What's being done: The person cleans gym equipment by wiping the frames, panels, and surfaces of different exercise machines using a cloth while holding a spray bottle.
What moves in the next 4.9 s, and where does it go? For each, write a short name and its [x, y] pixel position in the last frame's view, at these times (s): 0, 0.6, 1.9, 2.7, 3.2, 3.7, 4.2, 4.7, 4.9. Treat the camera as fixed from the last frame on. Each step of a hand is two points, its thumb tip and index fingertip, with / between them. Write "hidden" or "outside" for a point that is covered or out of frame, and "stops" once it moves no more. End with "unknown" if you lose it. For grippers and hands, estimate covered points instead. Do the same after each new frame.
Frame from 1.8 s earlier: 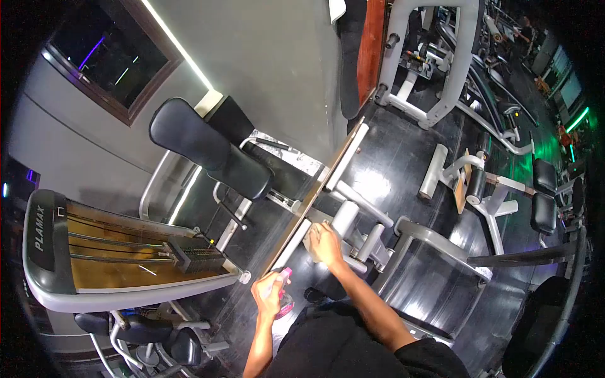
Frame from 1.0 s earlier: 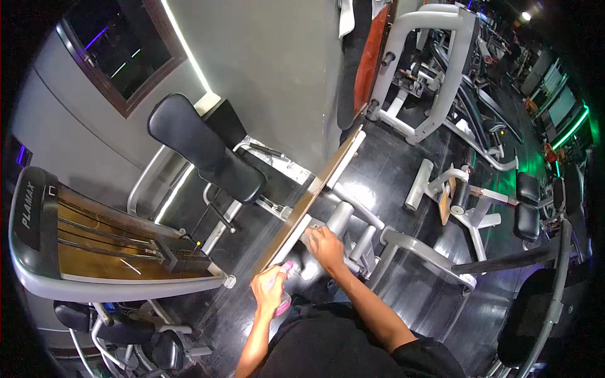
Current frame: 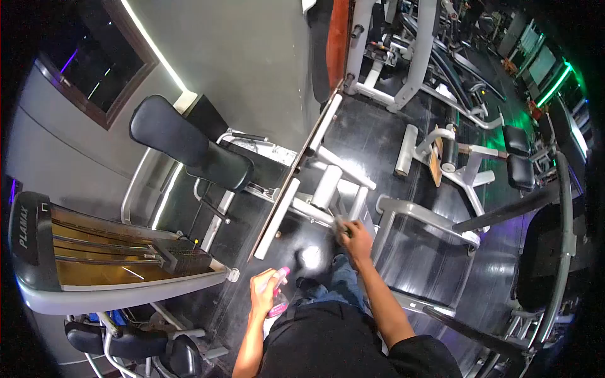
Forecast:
clear spray bottle with pink nozzle: [278, 296] [279, 302] [264, 310] [262, 312] [270, 309] [273, 296] [279, 297] stops
olive-grey cleaning cloth: [341, 228] [350, 246] [317, 237] [291, 223] [301, 248] [309, 231] [296, 225] [333, 241] [342, 248]
left hand: [277, 273]/[284, 277] [278, 280]/[285, 287] [259, 288]/[270, 294] [256, 290]/[266, 297] [265, 288]/[274, 295] [273, 279]/[277, 286] [279, 277]/[284, 285] [279, 276]/[287, 280] [281, 271]/[290, 275]
right hand: [341, 231]/[344, 220] [358, 235]/[353, 232] [329, 225]/[325, 223] [292, 206]/[283, 206] [307, 234]/[299, 234] [319, 221]/[313, 217] [308, 214]/[300, 211] [339, 231]/[333, 227] [353, 232]/[344, 230]

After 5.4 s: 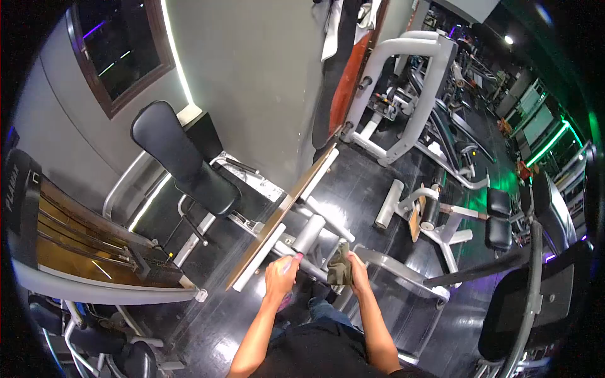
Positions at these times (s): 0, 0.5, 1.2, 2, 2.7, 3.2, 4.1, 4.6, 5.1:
olive-grey cleaning cloth: [339, 266] [311, 219] [309, 222] [311, 244] [321, 247] [323, 266] [322, 257] [318, 250] [325, 237]
left hand: [298, 254]/[295, 268] [291, 237]/[295, 246] [277, 247]/[290, 254] [278, 249]/[287, 255] [283, 252]/[290, 259] [285, 253]/[293, 260] [286, 251]/[293, 260] [286, 246]/[291, 252] [285, 244]/[292, 254]
right hand: [348, 252]/[341, 249] [316, 223]/[310, 212] [291, 235]/[289, 236] [314, 250]/[311, 243] [317, 246]/[321, 242] [321, 258]/[316, 254] [314, 256]/[312, 254] [322, 237]/[318, 234] [332, 236]/[328, 227]

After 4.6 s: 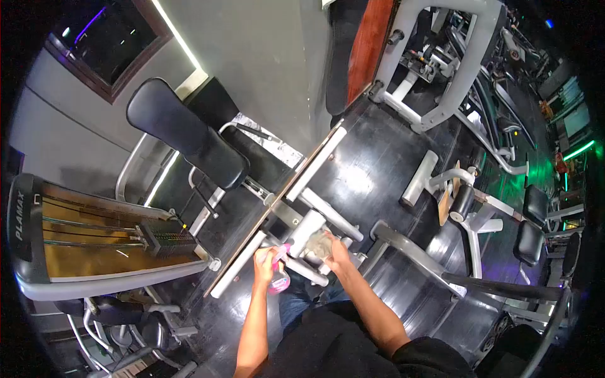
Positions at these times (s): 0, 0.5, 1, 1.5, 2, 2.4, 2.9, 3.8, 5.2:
clear spray bottle with pink nozzle: [279, 272] [277, 275] [276, 276] [294, 276] [312, 254] [313, 252] [313, 248] [313, 248] [308, 256]
olive-grey cleaning cloth: [319, 246] [331, 228] [325, 229] [352, 251] [333, 206] [319, 195] [333, 205] [349, 219] [356, 238]
left hand: [273, 248]/[281, 253] [272, 246]/[282, 255] [273, 247]/[282, 255] [300, 240]/[303, 248] [314, 218]/[317, 215] [306, 221]/[311, 219] [305, 225]/[309, 229] [304, 226]/[310, 232] [305, 220]/[310, 218]
right hand: [325, 231]/[321, 226] [340, 227]/[336, 215] [334, 220]/[326, 213] [360, 236]/[358, 229] [335, 204]/[333, 197] [316, 192]/[314, 183] [326, 202]/[323, 197] [335, 211]/[332, 209] [352, 237]/[353, 230]

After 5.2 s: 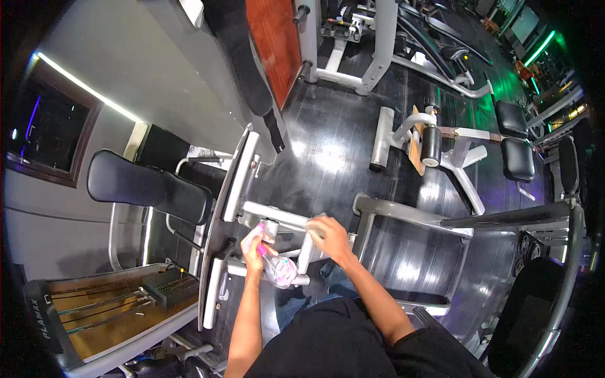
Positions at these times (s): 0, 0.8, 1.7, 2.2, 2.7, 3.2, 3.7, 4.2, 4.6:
clear spray bottle with pink nozzle: [275, 264] [272, 266] [285, 285] [285, 290] [293, 288] [299, 283] stops
olive-grey cleaning cloth: [315, 230] [310, 251] [317, 286] [326, 268] [326, 246] [324, 250] [339, 246] [339, 240] [337, 249]
left hand: [257, 232]/[264, 227] [262, 228]/[272, 224] [308, 251]/[302, 260] [305, 258]/[303, 266] [305, 263]/[306, 267] [309, 263]/[308, 269] stops
right hand: [310, 230]/[309, 223] [306, 249]/[309, 240] [320, 279]/[329, 273] [326, 264]/[336, 259] [327, 252]/[330, 242] [323, 257]/[326, 248] [339, 244]/[341, 239] [342, 235]/[341, 233] [336, 252]/[338, 244]

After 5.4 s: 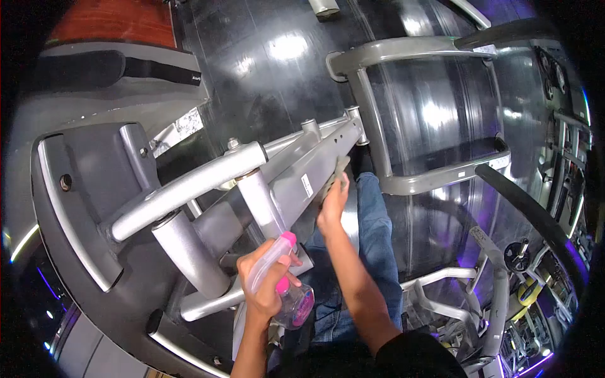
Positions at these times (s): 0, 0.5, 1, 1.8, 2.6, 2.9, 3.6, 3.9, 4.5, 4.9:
clear spray bottle with pink nozzle: [287, 288] [286, 290] [285, 290] [283, 296] [278, 328] outside hidden hidden hidden hidden
olive-grey cleaning cloth: [338, 172] [316, 214] [345, 141] [307, 173] [416, 305] [451, 346] hidden hidden hidden hidden
left hand: [283, 255]/[294, 253] [286, 257]/[295, 253] [285, 260]/[292, 263] [285, 258]/[295, 259] [279, 298]/[297, 289] outside unknown
right hand: [335, 174]/[337, 168] [321, 203]/[320, 198] [327, 128]/[328, 126] [287, 161]/[283, 153] [416, 322]/[427, 270] [468, 350]/[476, 321] unknown

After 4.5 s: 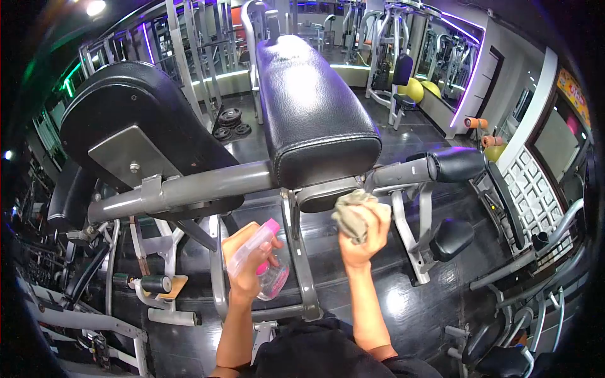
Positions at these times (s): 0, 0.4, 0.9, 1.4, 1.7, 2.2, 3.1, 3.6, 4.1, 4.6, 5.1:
clear spray bottle with pink nozzle: [263, 266] [271, 260] [294, 238] [305, 224] [290, 234] [273, 239] [245, 209] [223, 205] [219, 199] [213, 207] [189, 217]
olive-grey cleaning cloth: [355, 214] [305, 222] [387, 199] [383, 169] [347, 177] [375, 184] [336, 174] [374, 170] [336, 196] [295, 207] [347, 178]
left hand: [264, 244]/[274, 240] [271, 241]/[282, 234] [318, 226]/[317, 224] [323, 202]/[325, 198] [291, 199]/[306, 201] [267, 209]/[291, 206] [229, 187]/[263, 183] [224, 178]/[251, 188] [224, 177]/[249, 184] [217, 181]/[246, 197] [193, 193]/[219, 198]
right hand: [339, 212]/[351, 204] [302, 228]/[305, 217] [372, 207]/[392, 188] [367, 176]/[388, 154] [350, 195]/[344, 166] [360, 186]/[372, 166] [334, 190]/[327, 158] [362, 174]/[373, 154] [328, 199]/[339, 182] [281, 211]/[293, 194] [328, 177]/[343, 161]

